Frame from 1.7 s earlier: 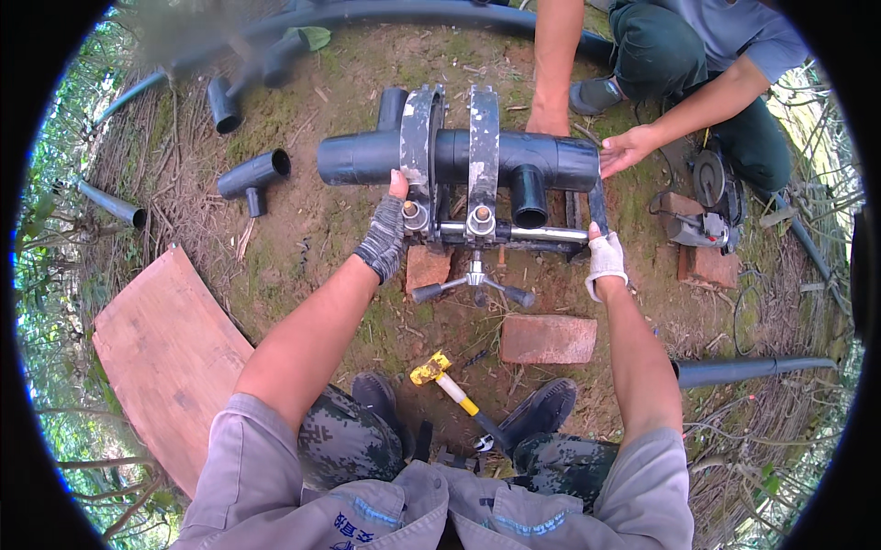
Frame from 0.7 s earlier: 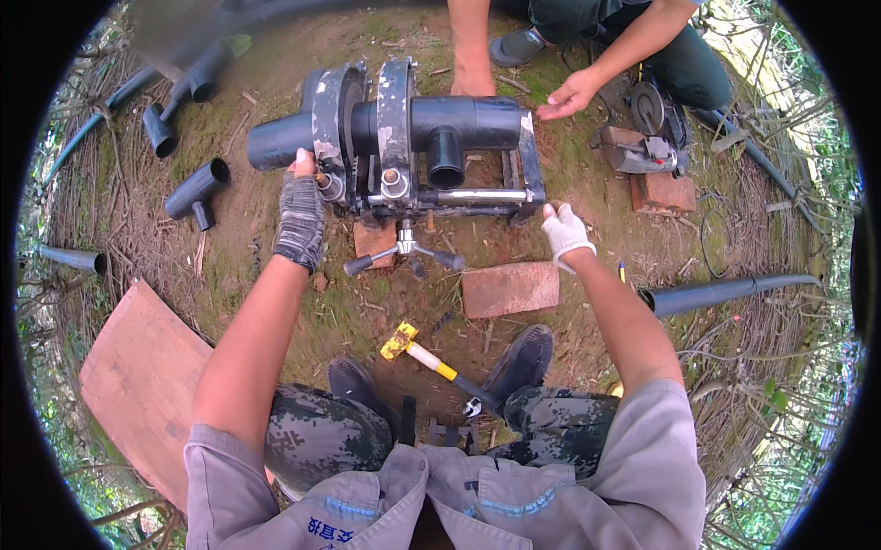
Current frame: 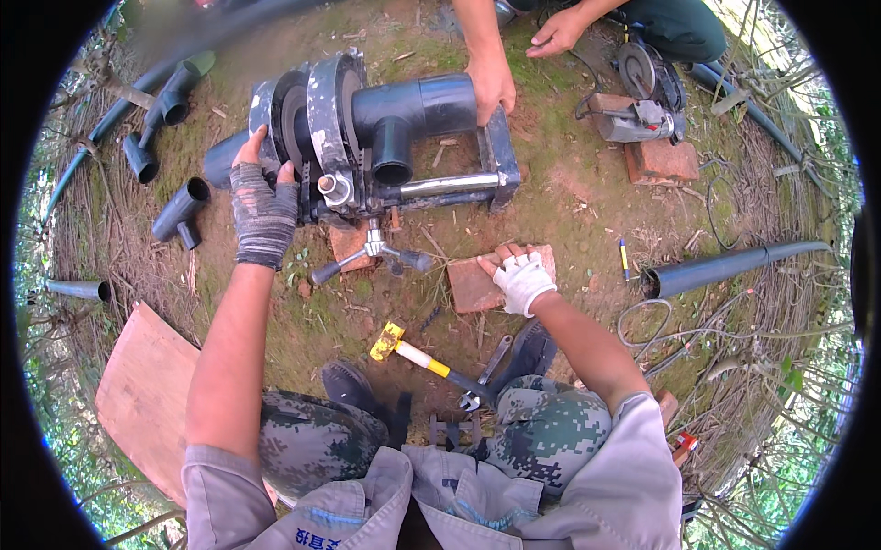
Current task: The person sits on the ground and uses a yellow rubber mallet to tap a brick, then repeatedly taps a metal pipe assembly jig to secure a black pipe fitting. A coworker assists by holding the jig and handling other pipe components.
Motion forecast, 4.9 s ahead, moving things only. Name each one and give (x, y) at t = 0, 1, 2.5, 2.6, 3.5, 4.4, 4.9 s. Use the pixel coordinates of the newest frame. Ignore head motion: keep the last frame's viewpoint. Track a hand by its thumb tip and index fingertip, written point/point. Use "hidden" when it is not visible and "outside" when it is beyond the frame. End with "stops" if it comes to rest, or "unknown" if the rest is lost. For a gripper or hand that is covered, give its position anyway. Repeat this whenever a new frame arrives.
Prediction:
metal pipe clamp jig with black fitting: (361, 144) (353, 134) (362, 146) (343, 152) stops
full-length red brick: (498, 279) (518, 231) (562, 289) stops
left hand: (283, 165)/(259, 126) (263, 165)/(238, 128) (227, 213)/(195, 169) (220, 250)/(187, 198) (362, 464)/(360, 442) (570, 437)/(588, 415) (644, 444)/(659, 423)
right hand: (508, 292)/(486, 255) (517, 255)/(508, 210) (687, 385)/(675, 380) (668, 425)/(671, 416) (556, 519)/(565, 509) (647, 485)/(649, 485) (682, 458)/(673, 462)

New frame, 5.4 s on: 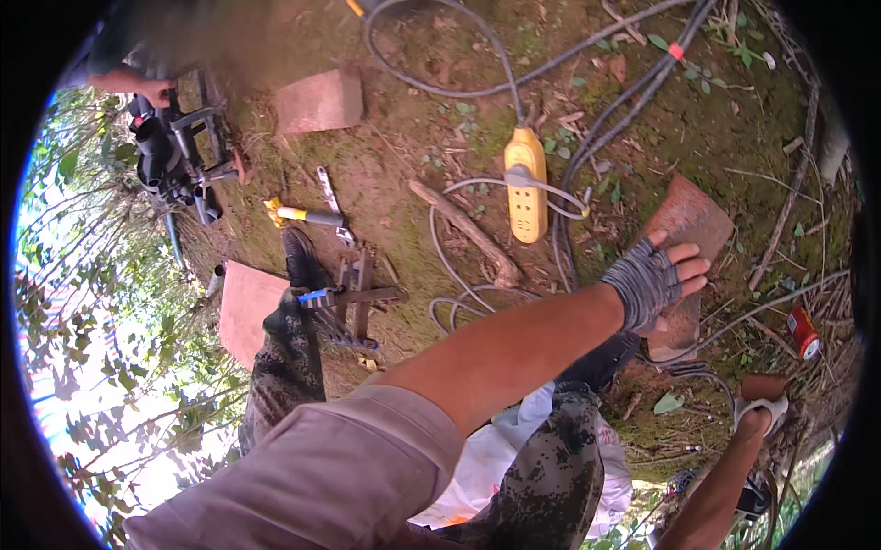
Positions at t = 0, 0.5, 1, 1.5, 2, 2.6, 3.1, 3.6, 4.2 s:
metal pipe clamp jig with black fitting: (179, 148) (179, 148) (179, 148) (179, 148) (179, 148) (185, 139) (193, 135) (199, 136) (208, 135)
yellow mallet: (297, 214) (297, 214) (297, 214) (297, 214) (297, 214) (297, 214) (298, 211) (273, 193) (343, 76)
red half brick: (761, 389) (483, 330) (245, 222) (254, 109) (246, 106) (246, 106) (246, 106) (246, 106) (254, 100)
left hand: (659, 330)/(699, 276) (330, 391)/(338, 359) (263, 305)/(282, 278) (218, 272)/(224, 247) (159, 202)/(154, 192) (162, 178)/(157, 173) (166, 182)/(160, 178) (164, 190)/(158, 187) (270, 121)/(254, 95)
right hand: (780, 381)/(774, 377) (489, 356)/(560, 318) (264, 216)/(284, 184) (285, 120)/(279, 83) (264, 67)/(258, 39) (259, 81)/(269, 67) (314, 217)/(321, 201) (291, 189)/(298, 177) (367, 83)/(378, 78)

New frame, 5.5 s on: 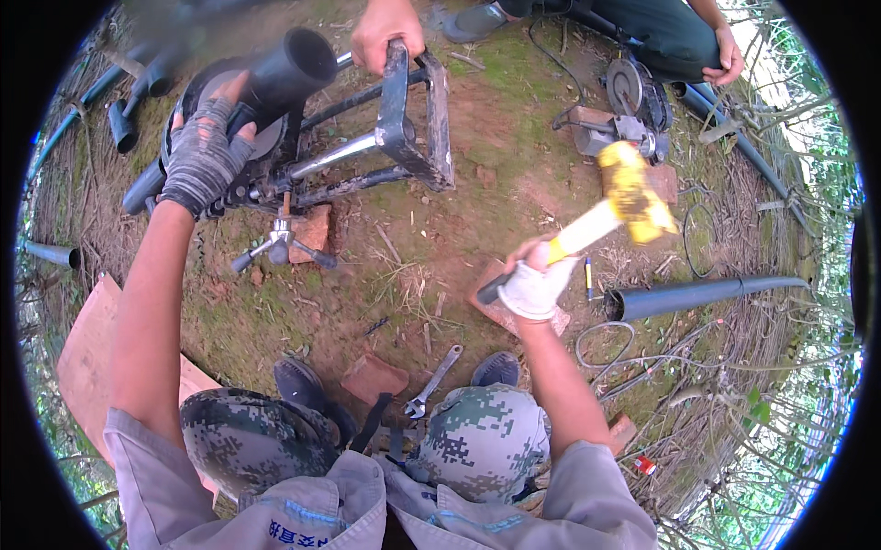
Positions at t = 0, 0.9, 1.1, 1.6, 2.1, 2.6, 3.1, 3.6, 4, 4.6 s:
metal pipe clamp jig with black fitting: (296, 131) (311, 119) (290, 126) (313, 123) (276, 133) (295, 127) (311, 124) (284, 136) (295, 130) (303, 134)
yellow mallet: (578, 234) (483, 240) (474, 222) (467, 241) (738, 80) (509, 205) (486, 259) (741, 120) (485, 222) (459, 244)
left hand: (243, 127)/(247, 71) (213, 132)/(206, 99) (208, 138)/(197, 109) (214, 133)/(204, 111) (204, 143)/(194, 122) (212, 135)/(200, 115) (214, 136)/(203, 111) (199, 143)/(189, 120) (210, 139)/(198, 115) (215, 136)/(202, 113)
right hand: (534, 242)/(544, 237) (471, 238)/(478, 242) (473, 230)/(473, 245) (458, 241)/(465, 243) (689, 117)/(650, 88) (505, 213)/(506, 231) (485, 249)/(484, 258) (693, 141)/(655, 114) (484, 235)/(490, 247) (451, 255)/(457, 266)

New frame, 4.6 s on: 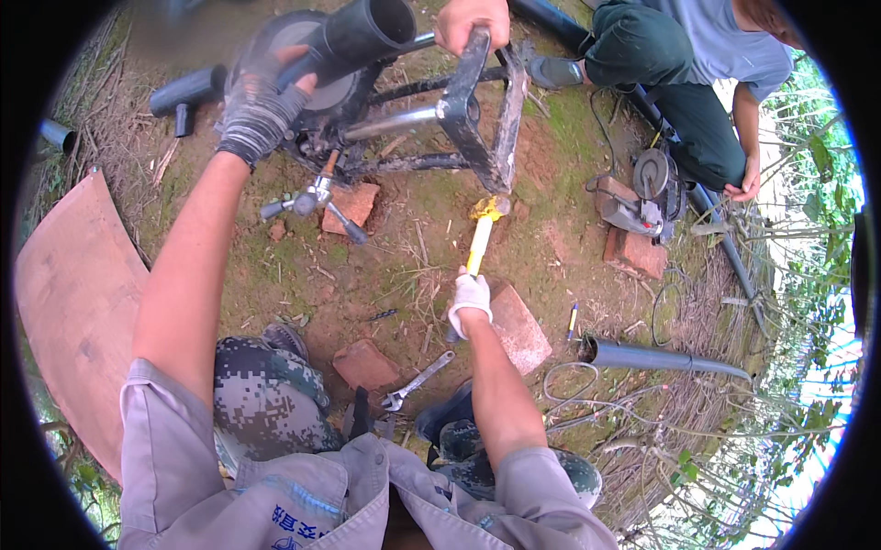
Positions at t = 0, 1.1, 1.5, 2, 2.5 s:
yellow mallet: (476, 257) (631, 219) (464, 245) (676, 235) (590, 227)
left hand: (303, 74)/(299, 44) (296, 74)/(291, 44) (305, 73)/(300, 44) (285, 78)/(280, 50) (297, 73)/(291, 42)
right hand: (462, 264)/(463, 275) (593, 239)/(583, 240) (456, 263)/(454, 275) (618, 249)/(592, 231) (573, 250)/(558, 258)

